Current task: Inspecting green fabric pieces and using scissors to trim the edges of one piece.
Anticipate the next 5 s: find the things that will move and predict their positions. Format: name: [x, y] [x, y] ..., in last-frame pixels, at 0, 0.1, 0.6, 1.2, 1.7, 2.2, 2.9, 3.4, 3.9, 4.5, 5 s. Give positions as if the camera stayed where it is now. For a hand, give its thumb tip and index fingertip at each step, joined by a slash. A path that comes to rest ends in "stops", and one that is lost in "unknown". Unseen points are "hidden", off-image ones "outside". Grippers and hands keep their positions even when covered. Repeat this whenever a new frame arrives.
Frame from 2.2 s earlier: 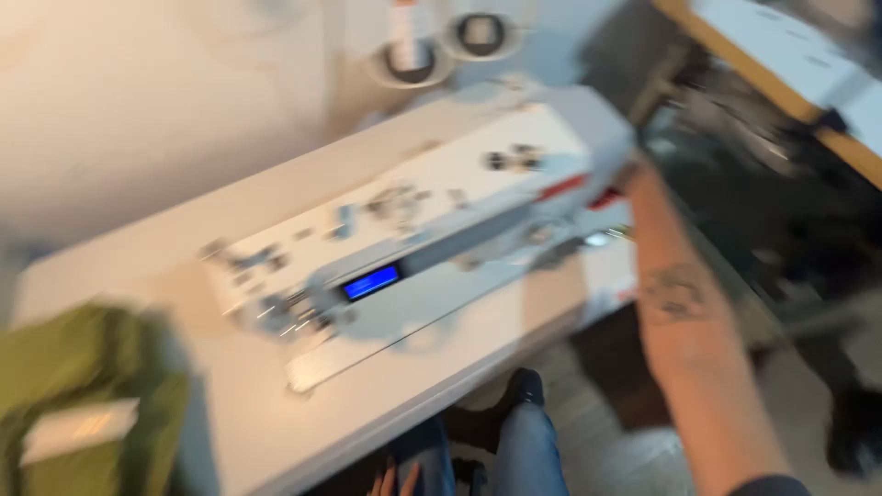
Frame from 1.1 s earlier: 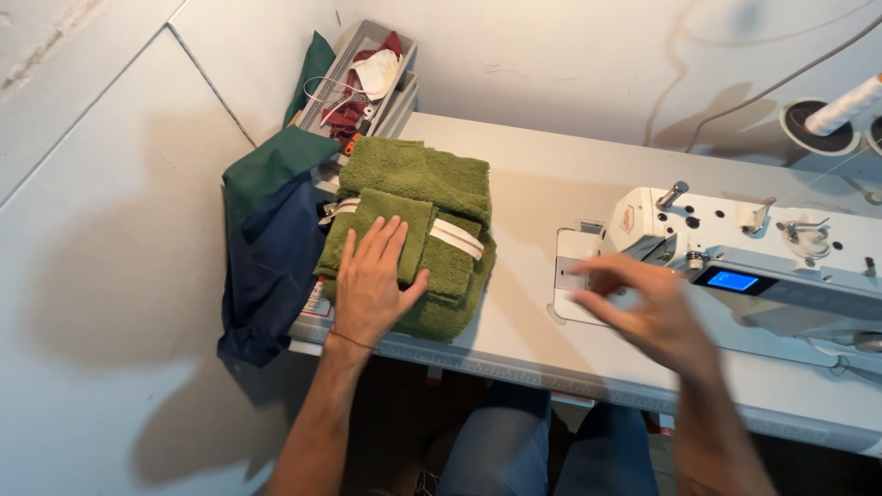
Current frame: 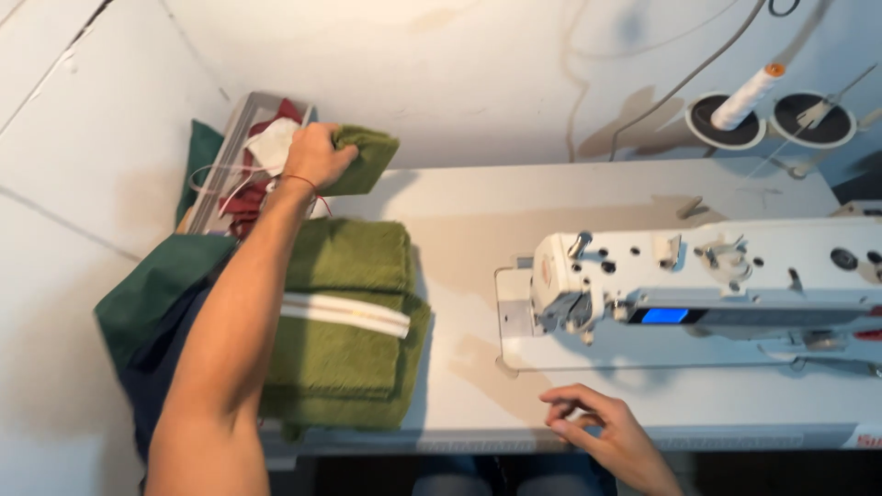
small green fleece square: [358, 158] [360, 145] [366, 190] stops
white zipper: [338, 310] [338, 310] [338, 310] [338, 310] [338, 310] [338, 310] [374, 307] [487, 384] [535, 408] stops
green fleece rectangle: [331, 355] [331, 355] [331, 355] [331, 355] [331, 355] [331, 355] [340, 371] [298, 313] [313, 301] [426, 379] [658, 445]
shaped green fleece piece: [347, 255] [347, 255] [347, 255] [327, 259] [345, 234] [406, 284] stops
left hand: [350, 148]/[344, 138] [360, 153]/[352, 141] [375, 185]/[367, 169] [348, 396]/[326, 342] [378, 411]/[364, 363] [356, 404]/[352, 379] [341, 377]/[334, 362] [249, 239]/[247, 236] [317, 247]/[308, 230] [357, 332]/[358, 341] [587, 442]/[564, 384]
right hand: [556, 422]/[545, 400] [586, 413]/[576, 391] [568, 388]/[557, 364] [378, 305]/[385, 269] [385, 218]/[392, 211] [386, 331]/[367, 300] [463, 308]/[449, 295] [553, 406]/[549, 391] [436, 432]/[439, 355] [543, 404]/[536, 358] [729, 431]/[723, 392]

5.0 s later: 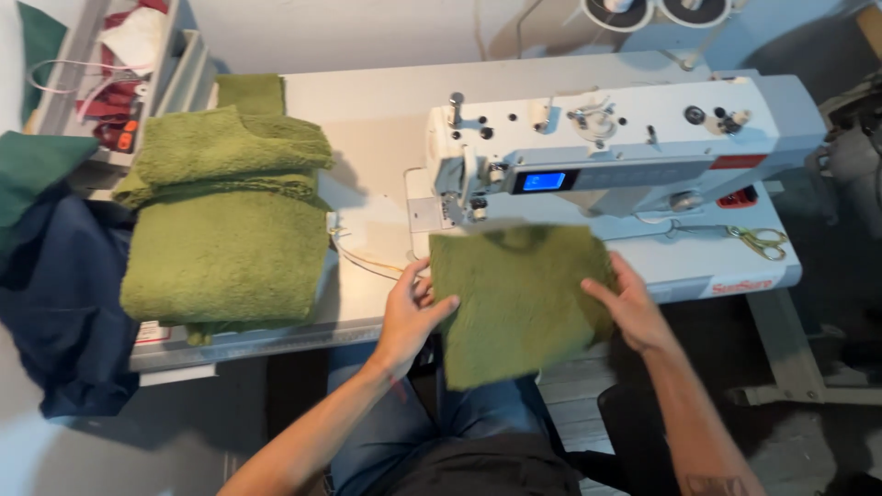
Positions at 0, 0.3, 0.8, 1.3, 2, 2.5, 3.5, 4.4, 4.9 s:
white zipper: [379, 263] [379, 263] [379, 263] [379, 263] [401, 271] [475, 283] [493, 293] [499, 276] [562, 231]
green fleece rectangle: [521, 300] [541, 258] [540, 245] [535, 229] [538, 236] stops
left hand: [454, 301]/[437, 258] [485, 261]/[460, 217] [533, 303]/[546, 266] [545, 302]/[546, 275] [396, 288]/[405, 264] [461, 281]/[477, 261] [491, 273]/[483, 238] [483, 246]/[482, 223] [540, 220]/[538, 195]
right hand: [582, 283]/[581, 253] [600, 252]/[615, 224] [569, 236]/[581, 208] [543, 228]/[554, 191] [423, 295]/[424, 262] [485, 330]/[493, 299] [500, 344]/[502, 332] [517, 334]/[513, 303] [565, 279]/[579, 248]

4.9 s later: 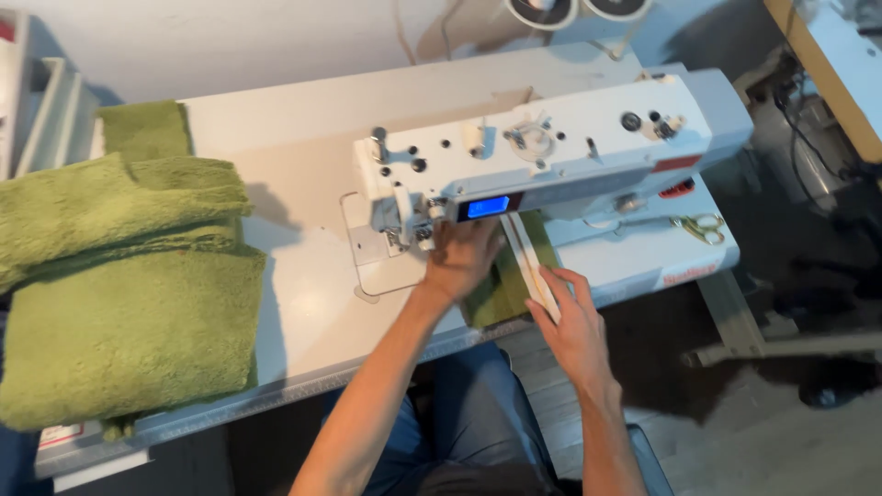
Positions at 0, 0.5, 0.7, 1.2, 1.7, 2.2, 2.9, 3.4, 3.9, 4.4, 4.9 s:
white zipper: [525, 256] [503, 250] [496, 268] stops
shaped green fleece piece: [117, 204] [117, 204] [117, 204] [88, 205] [41, 116] [75, 220] [67, 275] [100, 250] [92, 239] [90, 191] outside
left hand: [501, 245]/[497, 219] [306, 372]/[296, 335] [188, 362]/[142, 315] [198, 359]/[152, 315] [196, 359]/[147, 317] outside outside [14, 381]/outside outside [123, 269]/outside outside
right hand: [532, 308]/[544, 274] [502, 307]/[510, 283] [381, 322]/[376, 293] [121, 228]/[99, 139] outside [47, 229]/outside [166, 210]/[130, 176] [106, 191]/[55, 157] [68, 172]/[63, 162] [132, 145]/[86, 157] [194, 113]/[144, 115]

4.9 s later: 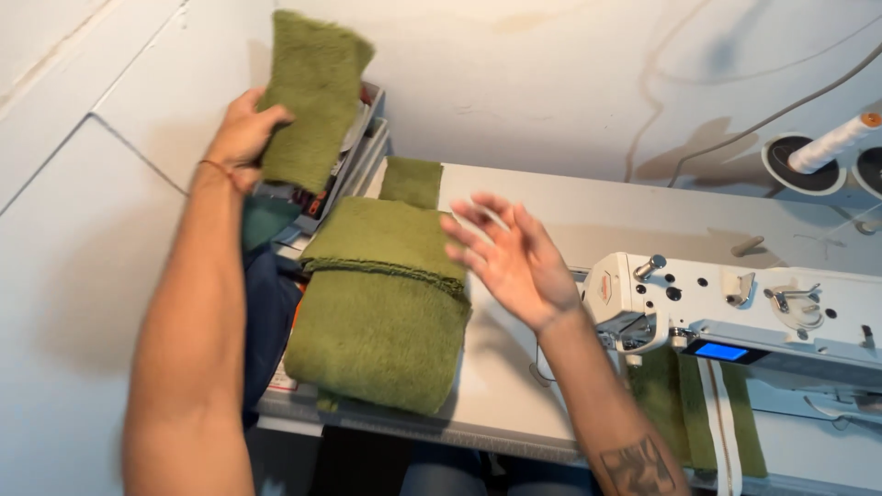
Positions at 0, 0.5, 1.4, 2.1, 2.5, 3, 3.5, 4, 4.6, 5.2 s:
shaped green fleece piece: [314, 99] [307, 154] [296, 193] stops
folded green fleece piece: [386, 237] [386, 237] [376, 143] [318, 106] [274, 144] stops
large folded green fleece panel: [378, 335] [378, 335] [378, 335] [378, 335] [378, 335] [387, 307] [388, 298] [465, 227] [536, 252] [540, 181]
left hand: [288, 114]/[291, 91] [292, 153]/[274, 119] [315, 195]/[306, 171] [297, 110]/[295, 95] [260, 159]/[235, 124] [344, 313]/[305, 292] [337, 370]/[321, 320] [397, 321]/[344, 260] [524, 303]/[483, 230] [409, 215]/[380, 170]
right hand: [521, 204]/[475, 193] [482, 254]/[478, 247] [438, 114]/[433, 93] [389, 246]/[377, 194] [457, 397]/[452, 361] [437, 320]/[461, 263] [350, 409]/[363, 309] [482, 240]/[481, 208] [561, 253]/[547, 218] [528, 158]/[563, 140]

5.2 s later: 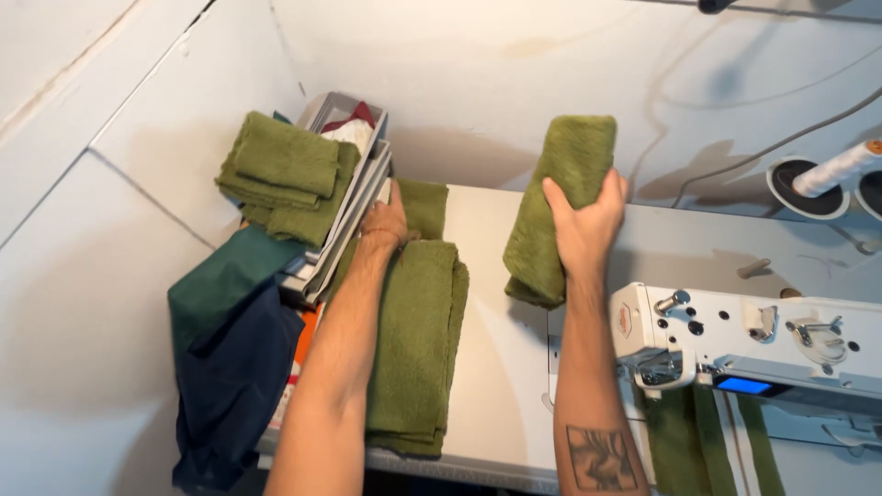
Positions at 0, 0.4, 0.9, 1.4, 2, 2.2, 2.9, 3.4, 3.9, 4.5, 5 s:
small green fleece square: [420, 209] [438, 200] [381, 111] [413, 171] [424, 190] stops
large folded green fleece panel: [558, 207] [515, 209] [452, 188] [454, 203] stops
green fleece panel with curved cutouts: [411, 344] [411, 344] [411, 344] [411, 344] [412, 360] [425, 362] [493, 319] [533, 326] [541, 357] [542, 357] [577, 368]
flat green fleece panel: hidden hidden hidden hidden hidden outside [406, 472] stops
left hand: [419, 233]/[392, 187] [441, 216]/[410, 222] [379, 142]/[359, 125] [413, 185]/[383, 154] [402, 397]/[352, 344] [390, 419]/[343, 370] [442, 390]/[411, 340] [371, 408]/[344, 375] [490, 490]/[495, 427] [593, 439]/[610, 409] [525, 394]/[479, 348]
right hand: [550, 184]/[586, 168] [495, 180]/[525, 171] [397, 185]/[421, 165] [402, 303]/[417, 248] [453, 378]/[481, 312] [488, 376]/[515, 320] [512, 376]/[525, 320] [601, 393]/[567, 362] [608, 457]/[602, 424] [600, 435]/[617, 395] [655, 437]/[667, 415]

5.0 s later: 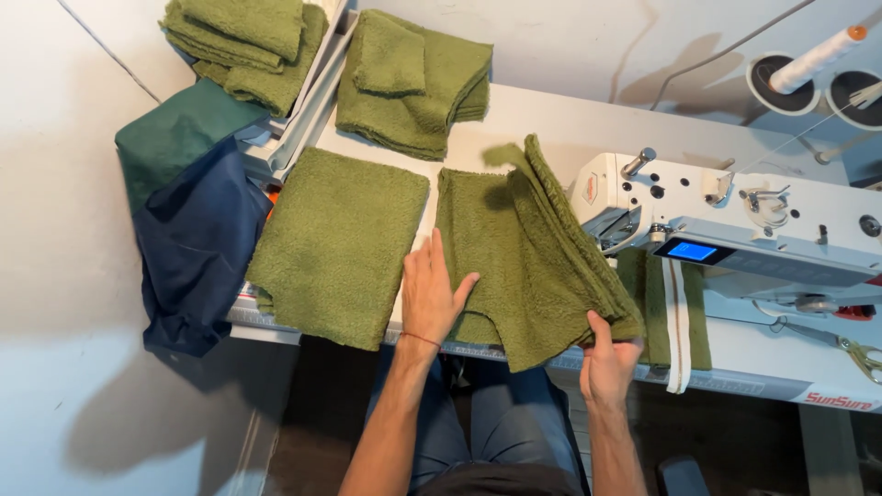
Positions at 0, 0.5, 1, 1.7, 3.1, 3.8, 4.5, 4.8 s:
green fleece panel with curved cutouts: [531, 262] [492, 234] [418, 256] [426, 257] [424, 265] [435, 262] [427, 261] [420, 262]
left hand: [477, 275]/[435, 230] [431, 225]/[418, 173] [330, 257]/[308, 218] [306, 270]/[285, 235] [318, 210]/[313, 182] [347, 253]/[340, 236] [346, 241]/[336, 208] [354, 243]/[344, 209]
right hand: [593, 315]/[606, 297] [537, 320]/[548, 295] [510, 337]/[538, 296] [542, 337]/[550, 313] [536, 339]/[539, 312] [537, 337]/[542, 312] [534, 331]/[546, 306] [481, 265]/[485, 251]

